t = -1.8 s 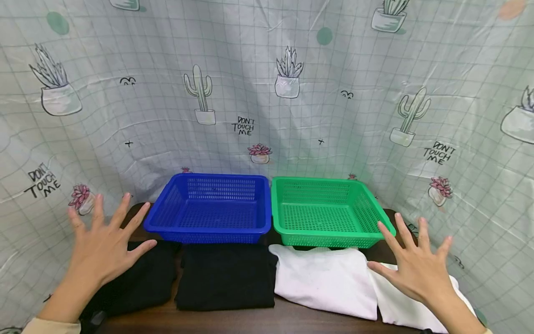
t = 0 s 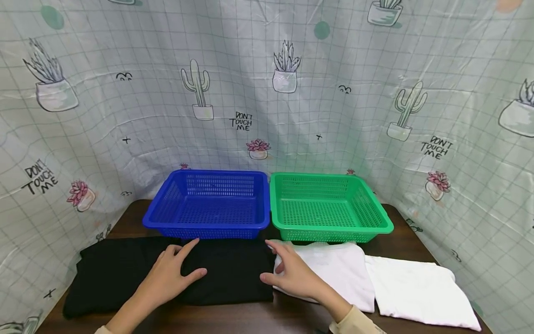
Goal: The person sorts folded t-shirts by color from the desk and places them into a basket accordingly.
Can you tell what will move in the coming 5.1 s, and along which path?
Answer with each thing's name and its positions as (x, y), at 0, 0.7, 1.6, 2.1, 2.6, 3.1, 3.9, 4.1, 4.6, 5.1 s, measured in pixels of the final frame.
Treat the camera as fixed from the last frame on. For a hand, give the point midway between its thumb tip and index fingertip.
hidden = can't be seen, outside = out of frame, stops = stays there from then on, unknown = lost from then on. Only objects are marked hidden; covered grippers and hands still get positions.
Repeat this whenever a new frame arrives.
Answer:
folded black t-shirt: (227, 272) (225, 271) (222, 275) (216, 259) (207, 195) (205, 191) (209, 200) (210, 201) (211, 205) (212, 207)
left hand: (207, 253) (208, 255) (206, 256) (196, 236) (188, 177) (191, 175) (196, 186) (197, 187) (198, 192) (200, 197)
right hand: (265, 255) (255, 253) (248, 257) (248, 239) (238, 185) (233, 182) (232, 191) (233, 191) (233, 195) (234, 200)

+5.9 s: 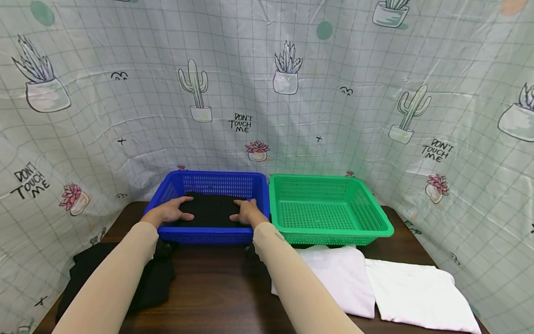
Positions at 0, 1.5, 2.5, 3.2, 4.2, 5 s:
left hand: (197, 207) (195, 211) (160, 202) (103, 259) (106, 266) (114, 261)
right hand: (236, 207) (236, 210) (221, 208) (183, 256) (156, 262) (152, 268)

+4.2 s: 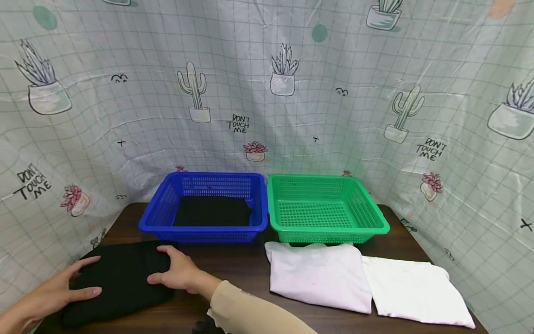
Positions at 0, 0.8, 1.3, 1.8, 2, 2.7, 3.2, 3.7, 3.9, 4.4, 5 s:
folded black t-shirt: (120, 282) (121, 287) (115, 277) (155, 228) (177, 213) (210, 197) (212, 201) (211, 205) stops
left hand: (106, 266) (115, 261) (102, 251) (142, 209) (164, 196) (198, 183) (202, 188) (200, 195) (199, 198) (200, 201) (201, 202)
right hand: (156, 262) (152, 267) (152, 256) (185, 214) (201, 200) (231, 186) (232, 190) (232, 195) (232, 198) (232, 202) (233, 204)

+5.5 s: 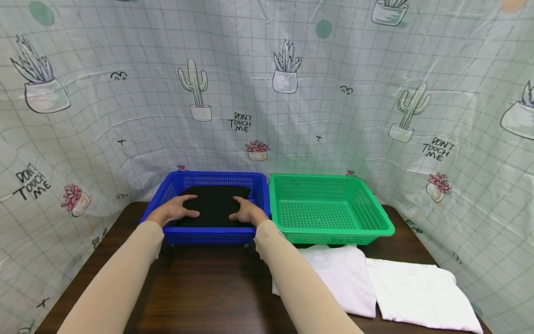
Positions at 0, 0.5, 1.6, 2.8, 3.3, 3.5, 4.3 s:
left hand: (201, 204) (201, 202) (274, 241) (292, 264) (293, 264) (294, 265) (302, 263)
right hand: (234, 205) (235, 204) (354, 243) (344, 265) (339, 263) (338, 267) (348, 266)

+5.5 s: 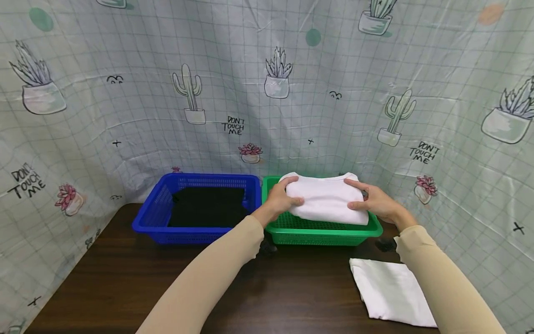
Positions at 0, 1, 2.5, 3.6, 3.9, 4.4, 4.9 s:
folded pinkish-white t-shirt: (325, 199) (315, 209) (312, 214) stops
left hand: (303, 188) (295, 201) (294, 209) (294, 212) (294, 210) (297, 207) (327, 218)
right hand: (346, 192) (333, 203) (331, 211) unknown

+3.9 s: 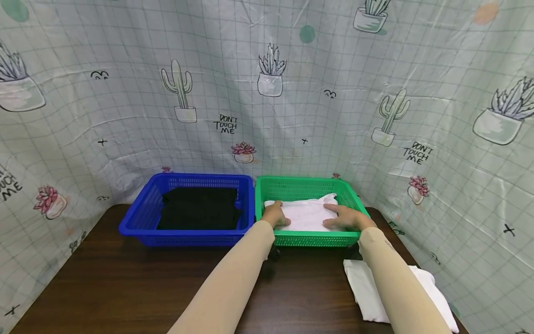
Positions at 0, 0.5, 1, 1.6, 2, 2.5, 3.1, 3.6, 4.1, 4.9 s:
folded white t-shirt: (397, 295) (397, 295) (397, 295) (397, 295) (391, 294) (374, 285) (371, 275) (360, 233) (322, 200) (312, 208)
left hand: (288, 211) (291, 208) (321, 219) (353, 270) (356, 274) (348, 272) (345, 263) (333, 220) (302, 192) (291, 201)
right hand: (324, 213) (332, 210) (378, 229) (416, 273) (406, 276) (388, 268) (385, 261) (379, 218) (341, 189) (328, 200)

